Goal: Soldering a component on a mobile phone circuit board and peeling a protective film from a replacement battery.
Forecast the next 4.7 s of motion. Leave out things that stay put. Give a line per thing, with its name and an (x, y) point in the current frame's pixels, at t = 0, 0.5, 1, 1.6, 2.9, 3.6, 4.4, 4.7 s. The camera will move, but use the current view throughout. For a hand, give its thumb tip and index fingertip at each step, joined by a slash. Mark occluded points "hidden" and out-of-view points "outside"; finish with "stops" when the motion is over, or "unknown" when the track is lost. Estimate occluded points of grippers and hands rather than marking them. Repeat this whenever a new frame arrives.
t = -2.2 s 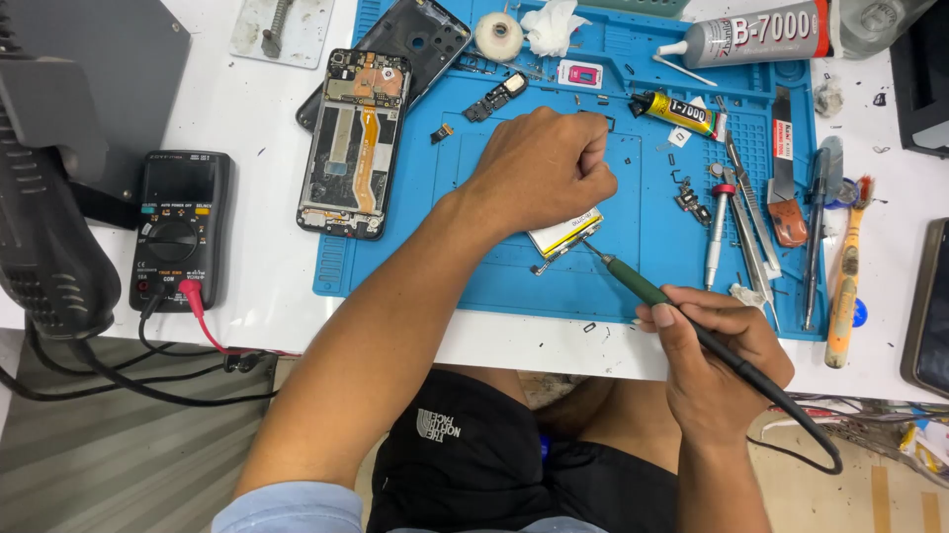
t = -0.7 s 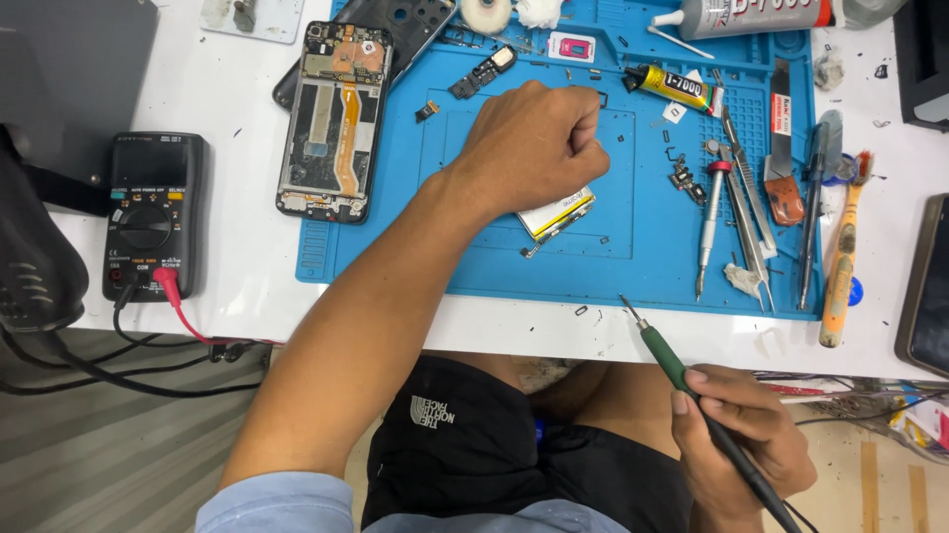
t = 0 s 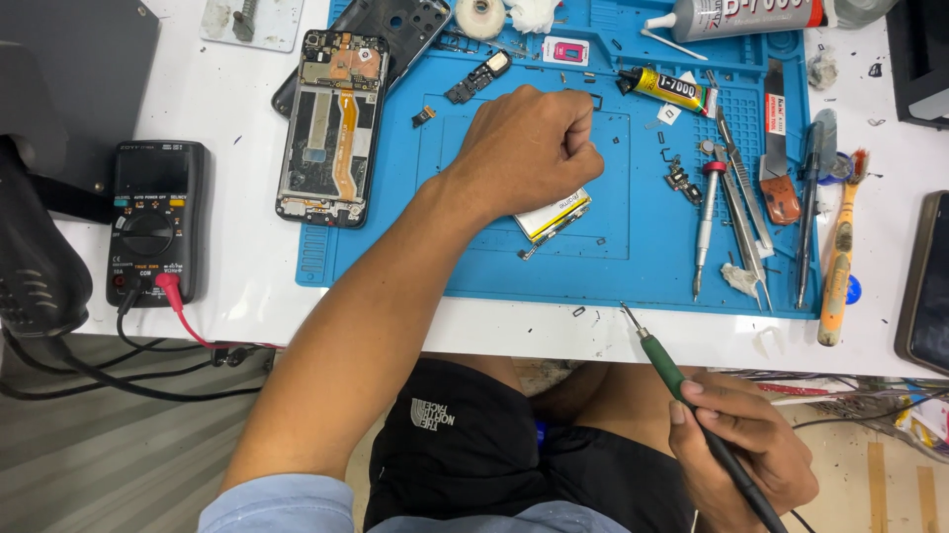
green and black soldering iron: (694, 410) (696, 409) (713, 355) (679, 279) (665, 276) stops
right hand: (673, 400)/(700, 413) (675, 396)/(702, 406) (724, 354)/(728, 369) (673, 288)/(696, 280) (665, 278)/(687, 280) (663, 278)/(685, 282) (653, 289)/(677, 286) (654, 289)/(675, 285)

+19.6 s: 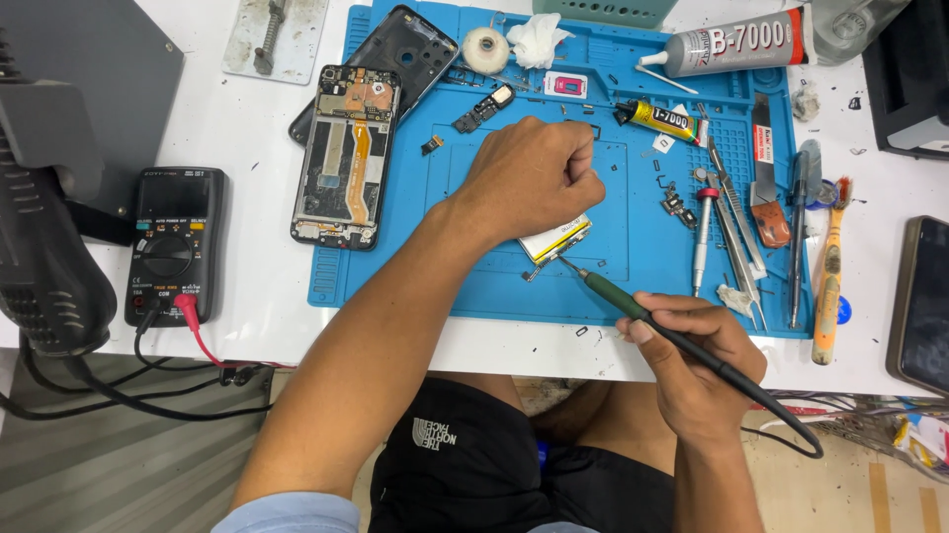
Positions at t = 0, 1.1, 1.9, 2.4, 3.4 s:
green and black soldering iron: (648, 318) (676, 306) (673, 304) (698, 325) (719, 351)
left hand: (582, 179)/(566, 187) (588, 191)/(575, 202) (587, 191)/(576, 202) (598, 165)/(576, 188) (568, 111)/(575, 101)
right hand: (637, 325)/(656, 319) (665, 309)/(686, 309) (663, 304)/(681, 303) (692, 324)/(708, 333) (730, 350)/(727, 354)

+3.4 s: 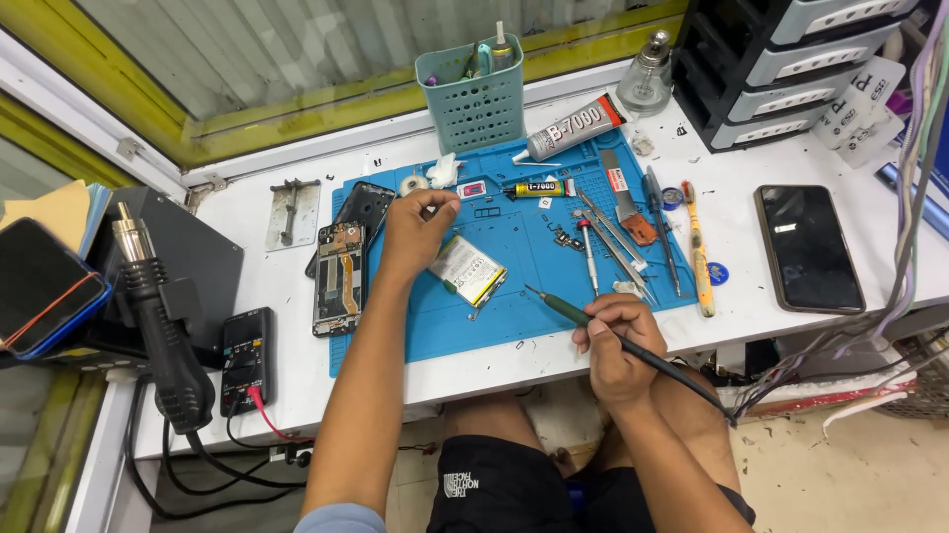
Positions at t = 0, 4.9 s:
left hand: (454, 207)/(457, 200) (454, 346)/(444, 339)

